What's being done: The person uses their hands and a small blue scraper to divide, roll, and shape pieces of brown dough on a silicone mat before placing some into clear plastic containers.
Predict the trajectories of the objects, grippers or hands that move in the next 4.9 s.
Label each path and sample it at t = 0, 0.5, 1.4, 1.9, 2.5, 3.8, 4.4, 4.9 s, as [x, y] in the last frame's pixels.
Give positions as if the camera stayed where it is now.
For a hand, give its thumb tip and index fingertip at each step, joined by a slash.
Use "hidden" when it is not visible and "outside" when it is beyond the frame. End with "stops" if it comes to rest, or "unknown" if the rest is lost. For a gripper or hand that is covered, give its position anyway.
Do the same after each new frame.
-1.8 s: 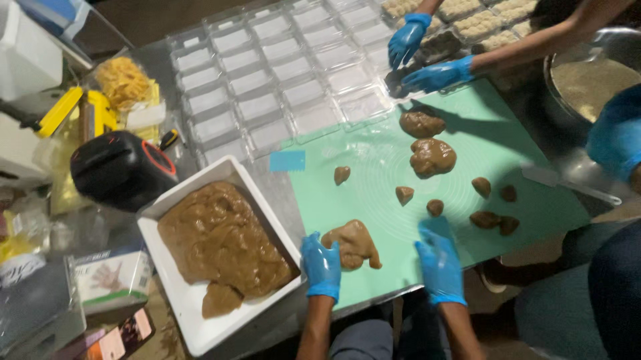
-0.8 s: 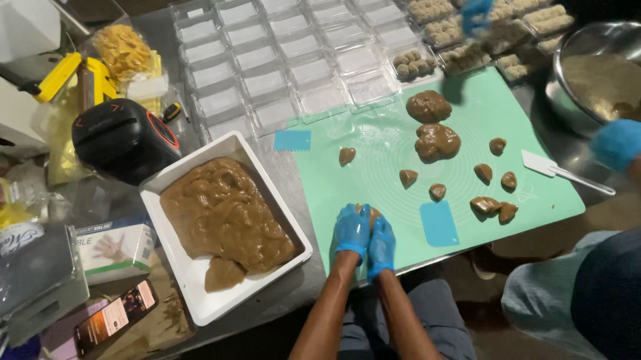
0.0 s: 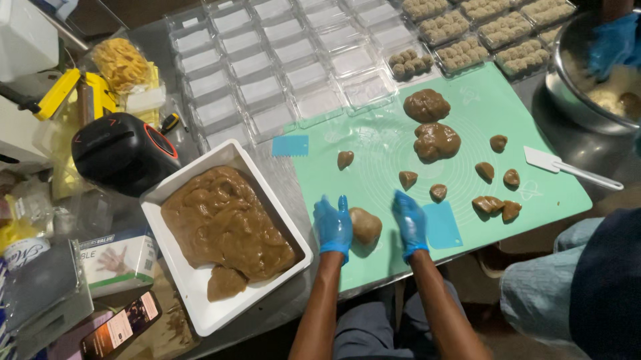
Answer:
large brown dough lump: [365, 226] [364, 224] [373, 224] [367, 225] [369, 233] [374, 237] [374, 237] [366, 232]
left hand: [347, 205]/[342, 211] [349, 218]/[348, 208] [352, 221]/[352, 212] [338, 214]/[336, 205] [348, 221]/[352, 212] [340, 223]/[343, 211] [340, 237]/[342, 226] [334, 243]/[336, 228]
right hand: [397, 204]/[391, 199] [404, 216]/[397, 208] [391, 207]/[379, 201] [405, 209]/[393, 202] [382, 211]/[372, 204] [413, 218]/[398, 212] [390, 211]/[383, 203] [348, 220]/[353, 194]

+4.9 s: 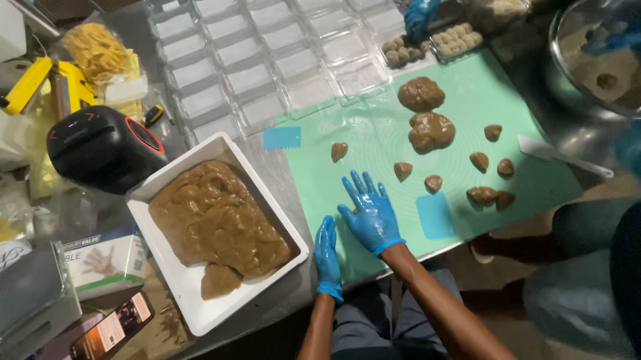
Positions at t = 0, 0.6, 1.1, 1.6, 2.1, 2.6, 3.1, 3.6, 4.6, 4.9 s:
blue plastic scraper: [436, 215] [436, 215] [430, 206] [418, 218] [365, 210] [356, 213] [391, 228] [367, 225] [444, 227] [462, 223]
large brown dough lump: [359, 220] [358, 213] [367, 216] [372, 215] [368, 224] [365, 224] [371, 222] [367, 221] [353, 239] [354, 245]
left hand: [326, 231]/[327, 217] [330, 229]/[332, 215] [416, 214]/[411, 207] [356, 214]/[353, 214] [366, 221]/[354, 212] [363, 223]/[353, 213] [361, 226]/[352, 218] [362, 230]/[351, 219] [344, 245]/[334, 231] [350, 260]/[344, 237]
right hand: [341, 208]/[346, 182] [351, 199]/[361, 173] [425, 211]/[445, 206] [420, 220]/[422, 216] [375, 213]/[381, 214] [369, 220]/[369, 213] [404, 229]/[408, 229] [387, 231]/[385, 229] [444, 226]/[458, 215] [378, 218]/[390, 193]

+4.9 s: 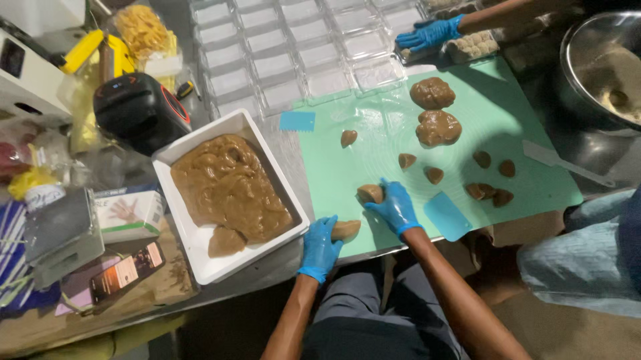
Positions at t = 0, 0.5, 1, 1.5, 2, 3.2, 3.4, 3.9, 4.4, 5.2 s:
large brown dough lump: [345, 230] [369, 215] [371, 225] [366, 209] hidden [332, 198] [363, 207] [362, 199] [365, 216] [367, 229]
brown dough half: [371, 194] [323, 158] stops
left hand: [338, 242]/[335, 219] [372, 225]/[368, 216] [369, 236]/[363, 213] [343, 217]/[343, 204] [361, 198]/[361, 169] [360, 189]/[357, 164] [364, 236]/[350, 207] [353, 183]/[351, 162] [358, 248]/[344, 220] [362, 256]/[355, 229]
right hand: [369, 205]/[383, 184] [376, 214]/[364, 204] [375, 232]/[377, 212] [354, 208]/[359, 182] [361, 186]/[363, 167] [357, 183]/[360, 162] [373, 225]/[377, 198] [352, 187]/[355, 165] [372, 243]/[375, 216] [366, 250]/[365, 224]

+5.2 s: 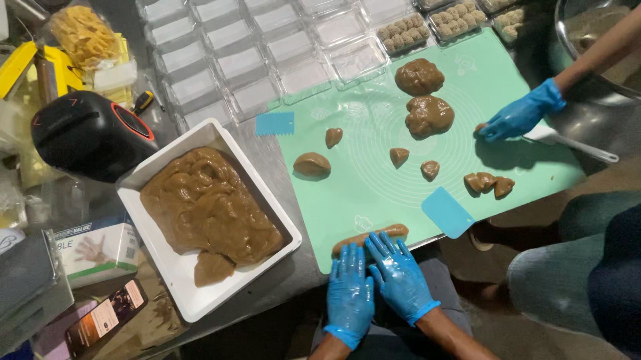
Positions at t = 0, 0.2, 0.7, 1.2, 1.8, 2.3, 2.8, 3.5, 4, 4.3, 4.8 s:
blue plastic scraper: [447, 212] [447, 212] [447, 212] [447, 212] [447, 212] [452, 223] [448, 226] [317, 215] [352, 216] [345, 202] [372, 205]
large brown dough lump: [369, 238] [365, 219] [368, 229] [366, 205] [366, 212] [368, 210] [369, 210] [380, 210] [358, 213] [359, 210] [373, 209]
left hand: [367, 272]/[356, 243] [361, 227]/[356, 201] [362, 256]/[353, 228] [358, 189]/[351, 164] [357, 202]/[343, 179] [344, 230]/[320, 207] [340, 224]/[331, 211] [333, 223]/[330, 218] [355, 219]/[348, 202] [357, 211]/[354, 212] [374, 213]/[371, 200]
right hand: [371, 265]/[367, 236] [364, 219]/[362, 196] [375, 245]/[376, 217] [362, 181]/[364, 158] [365, 204]/[371, 180] [438, 232]/[472, 208] [444, 220]/[460, 215] [348, 210]/[350, 210] [375, 213]/[379, 213] [361, 203]/[371, 201] [387, 206]/[393, 207]

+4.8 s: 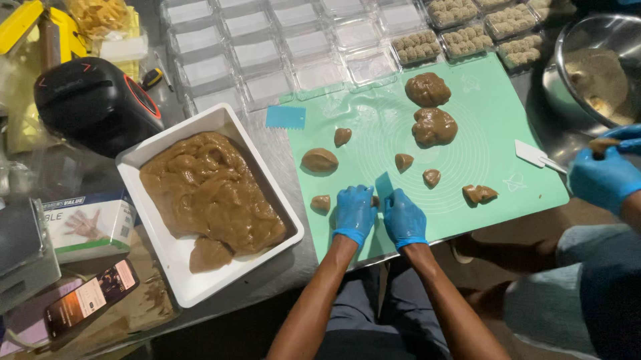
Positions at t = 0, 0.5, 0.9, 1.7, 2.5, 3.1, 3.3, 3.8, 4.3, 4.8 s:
blue plastic scraper: [385, 188] [406, 188] [389, 180] [443, 210] [435, 207] [439, 202] [437, 201] [440, 197] [434, 202] [435, 197]
small brown dough piece: [343, 136] [343, 136] [343, 136] [343, 136] [343, 136] [339, 126] [339, 126] [370, 104] [382, 121] [477, 145]
small brown dough piece: [320, 203] [320, 203] [320, 203] [320, 203] [343, 167] [357, 155] stops
small brown dough piece: hidden [363, 193] [359, 190] [349, 185] stops
small brown dough piece: hidden [385, 205] [382, 195] [370, 217] stops
left hand: [374, 206]/[372, 192] [370, 195]/[365, 178] [384, 198]/[381, 197] [329, 227]/[322, 215] [342, 167]/[338, 173] [347, 129]/[333, 125] [344, 122]/[333, 123] [355, 125]/[349, 117] [389, 117]/[386, 114] [398, 141]/[396, 140]
right hand: [386, 199]/[391, 201] [406, 195]/[412, 198] [389, 189]/[396, 192] [443, 214]/[454, 215] [436, 210]/[446, 212] [439, 205]/[446, 208] [439, 203]/[446, 206] [441, 201]/[449, 203] [437, 204]/[446, 204] [438, 199]/[446, 200]

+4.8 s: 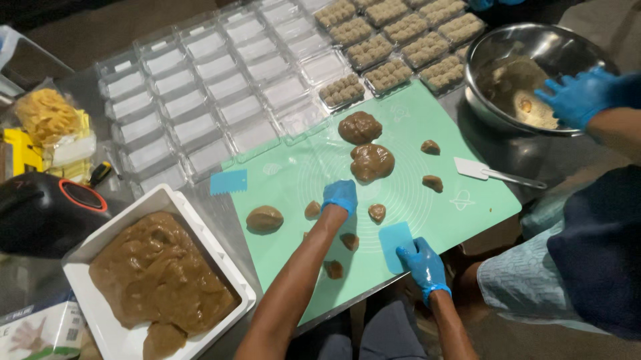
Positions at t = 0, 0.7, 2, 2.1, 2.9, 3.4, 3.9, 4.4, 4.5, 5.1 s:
blue plastic scraper: [397, 246] [397, 248] [402, 245] [402, 245] [402, 245] [394, 249] [373, 265] stops
brown dough half: [264, 219] [264, 219] [264, 219] [264, 219] [264, 219] [272, 224] [317, 261] [298, 285] [295, 289] [302, 281]
small brown dough piece: [377, 212] [405, 198] hidden hidden hidden hidden hidden hidden hidden hidden
small brown dough piece: [295, 290] [295, 290] [285, 185] [286, 168] stops
small brown dough piece: [306, 237] [306, 237] [306, 237] [306, 237] [313, 175] [301, 180] stops
small brown dough piece: [350, 241] hidden [328, 200] [316, 171] [305, 162] stops
small brown dough piece: [334, 269] [334, 269] [334, 269] [334, 269] [330, 177] [325, 183] stops
left hand: [353, 189]/[352, 187] [405, 196]/[396, 192] [286, 182]/[283, 186] [289, 167]/[282, 166] [314, 180]/[310, 185] [274, 226]/[271, 220] [323, 277]/[306, 259] [316, 305]/[306, 286] [322, 307]/[313, 286] [308, 330]/[308, 299]
right hand: [399, 248]/[412, 246] [401, 249]/[412, 246] [323, 202]/[331, 200] [313, 178]/[324, 168] [326, 183]/[337, 183] [388, 260]/[415, 241] [319, 267]/[315, 242] [312, 295]/[309, 272] [299, 295]/[298, 270] [298, 330]/[297, 296]

